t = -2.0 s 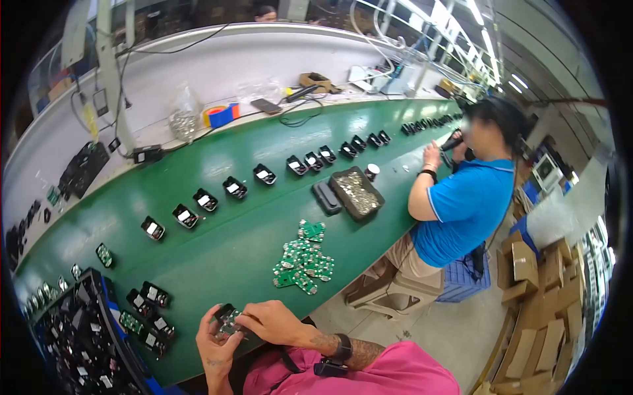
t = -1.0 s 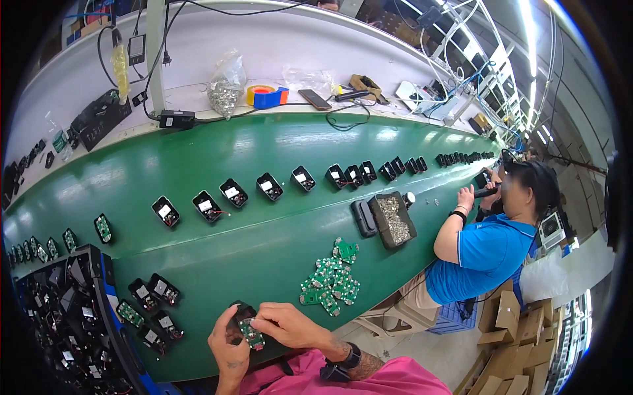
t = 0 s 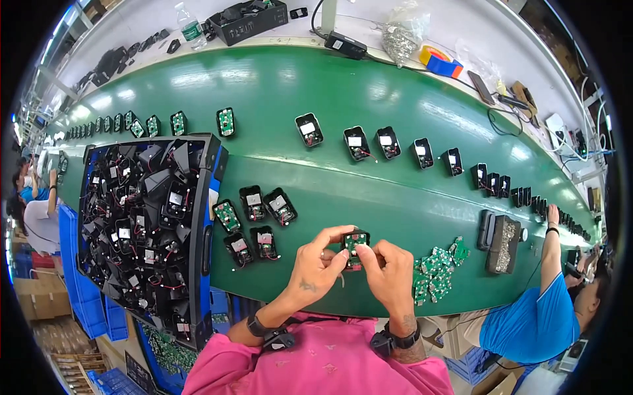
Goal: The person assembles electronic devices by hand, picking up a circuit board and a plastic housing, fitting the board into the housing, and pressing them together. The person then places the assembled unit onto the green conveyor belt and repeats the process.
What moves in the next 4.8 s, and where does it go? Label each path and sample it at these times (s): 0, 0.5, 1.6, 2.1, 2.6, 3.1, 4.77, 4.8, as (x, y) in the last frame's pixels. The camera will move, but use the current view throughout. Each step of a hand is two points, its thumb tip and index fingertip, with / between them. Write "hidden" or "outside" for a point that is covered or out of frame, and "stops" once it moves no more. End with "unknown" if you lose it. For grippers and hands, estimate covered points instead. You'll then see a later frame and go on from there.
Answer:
black plastic housing: (355, 248) (361, 240) (363, 244) (355, 246) (345, 246) (343, 248) (339, 253) (338, 253)
left hand: (346, 254)/(349, 228) (353, 247)/(360, 216) (354, 254)/(360, 223) (347, 261)/(350, 226) (343, 262)/(344, 232) (348, 273)/(348, 233) (339, 270)/(342, 232) (338, 270)/(341, 233)
right hand: (363, 246)/(375, 261) (367, 247)/(376, 261) (368, 257)/(371, 265) (365, 257)/(367, 266) (363, 254)/(365, 243) (352, 265)/(358, 239) (344, 273)/(349, 254) (344, 274)/(349, 255)

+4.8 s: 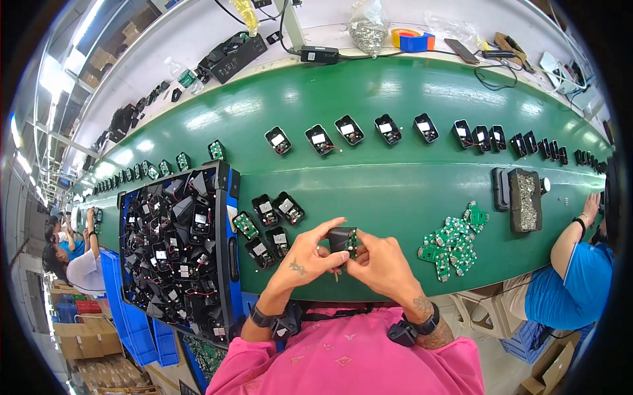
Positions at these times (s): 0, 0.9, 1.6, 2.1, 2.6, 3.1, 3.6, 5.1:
black plastic housing: (341, 241) (336, 236) (349, 240) (349, 235) (354, 234) (353, 236) (352, 235) (246, 146)
green circuit board: (352, 242) (358, 238) (349, 250) (348, 252) (351, 248) (354, 236) (351, 234) (247, 145)
black plastic housing: (278, 140) (278, 140) (278, 140) (278, 140) (278, 140) (278, 140) (278, 140) (268, 151)
left hand: (344, 257)/(343, 223) (338, 248)/(337, 215) (347, 261)/(344, 219) (338, 251)/(332, 213) (340, 244)/(342, 213) (344, 247)/(342, 217) (342, 241)/(341, 217) (234, 148)/(227, 135)
right hand: (348, 258)/(353, 241) (353, 258)/(359, 237) (356, 256)/(355, 258) (354, 258)/(354, 260) (354, 260)/(356, 263) (358, 244)/(359, 250) (357, 243)/(363, 240) (289, 155)/(277, 140)

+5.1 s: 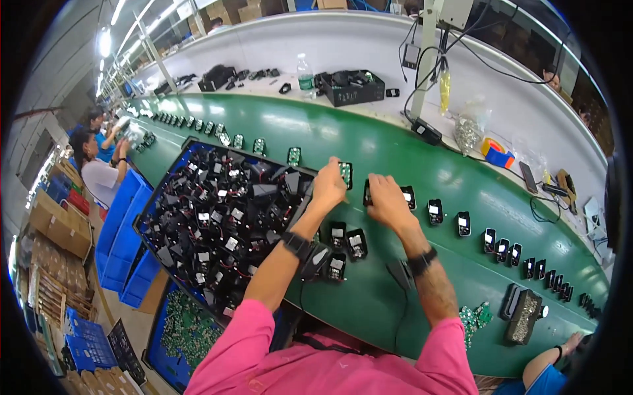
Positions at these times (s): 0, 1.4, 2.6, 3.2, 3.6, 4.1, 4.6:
black plastic housing: (370, 193) (369, 255) stops
black plastic housing: hidden (424, 283) (419, 292) (406, 284) (406, 283) (409, 282) (412, 284)
green circuit board: hidden hidden (392, 313) (436, 293) (408, 298) (401, 297) (401, 299)
left hand: (335, 171)/(336, 157) (412, 301)/(419, 268) (394, 307)/(404, 279) (397, 315)/(400, 281) (397, 316)/(399, 278) (396, 303)/(403, 280) (394, 306)/(404, 281)
right hand: (374, 204)/(372, 187) (489, 326)/(497, 320) (404, 309)/(395, 318) (444, 301)/(438, 303) (419, 305)/(413, 307) (414, 307)/(415, 303) (407, 302)/(403, 298)

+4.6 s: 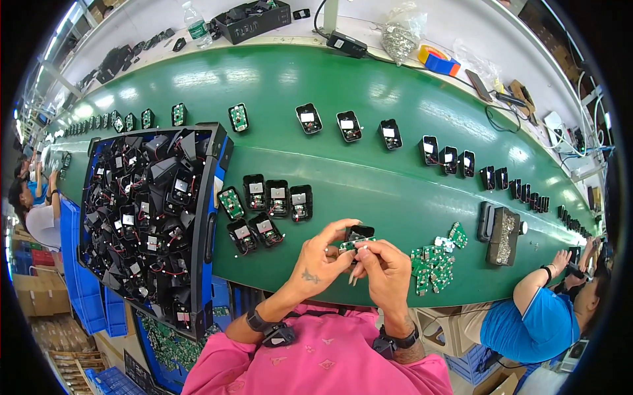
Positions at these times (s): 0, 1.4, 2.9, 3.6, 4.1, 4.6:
black plastic housing: (360, 240) (352, 239) (353, 235) (351, 237) (352, 252) (356, 293)
green circuit board: (356, 246) (357, 246) (353, 245) (350, 236) (352, 251) (356, 292)
left hand: (350, 255)/(354, 223) (349, 254)/(362, 224) (340, 244)/(353, 213) (341, 242)/(346, 218) (345, 250)/(354, 223) (348, 278)/(358, 252)
right hand: (364, 250)/(358, 245) (362, 255)/(363, 255) (359, 242)/(368, 251) (353, 236)/(355, 217) (356, 242)/(357, 220) (362, 270)/(363, 247)

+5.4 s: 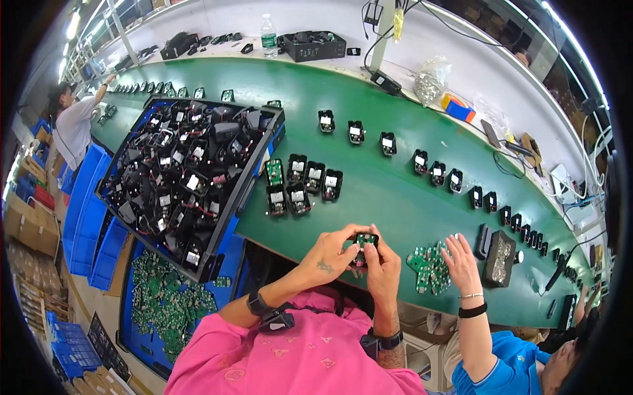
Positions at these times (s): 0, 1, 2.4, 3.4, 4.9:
black plastic housing: (364, 247) (303, 118) (294, 107) stops
green circuit board: (365, 245) (303, 118) (293, 107) stops
black plastic housing: (325, 121) (313, 120) (362, 250) (365, 240) (367, 227)
green circuit board: hidden hidden hidden (422, 281) (367, 242)
left hand: (355, 245)/(366, 228) (294, 119)/(296, 112) (359, 277)/(370, 232) (360, 261)/(369, 223) (364, 249)/(369, 216)
right hand: (368, 245)/(370, 227) (355, 225)/(355, 219) (366, 264)/(375, 256) (420, 292)/(429, 280) (374, 245)/(378, 240)

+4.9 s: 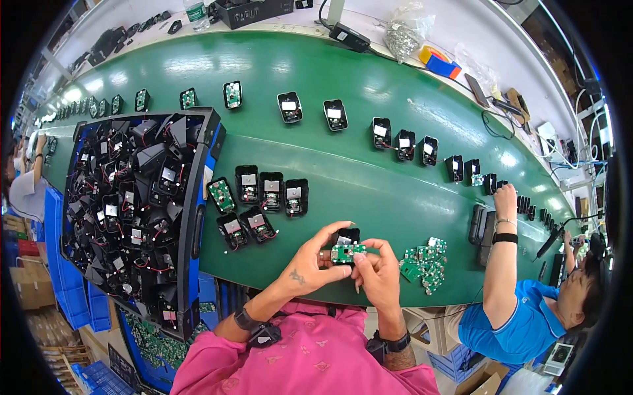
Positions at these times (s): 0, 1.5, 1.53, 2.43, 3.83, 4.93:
black plastic housing: (346, 242) (354, 242) (354, 242) (349, 226) (348, 225) (318, 217)
green circuit board: (348, 254) (351, 256) (352, 255) (354, 234) (349, 225) (318, 215)
left hand: (347, 267)/(347, 223) (346, 261)/(363, 229) (346, 260)/(364, 230) (348, 249)/(348, 211) (341, 233)/(349, 208) (309, 217)/(307, 193)
right hand: (358, 256)/(361, 247) (364, 265)/(364, 266) (364, 265)/(364, 266) (368, 235)/(366, 237) (358, 226)/(360, 235) (320, 240)/(326, 178)

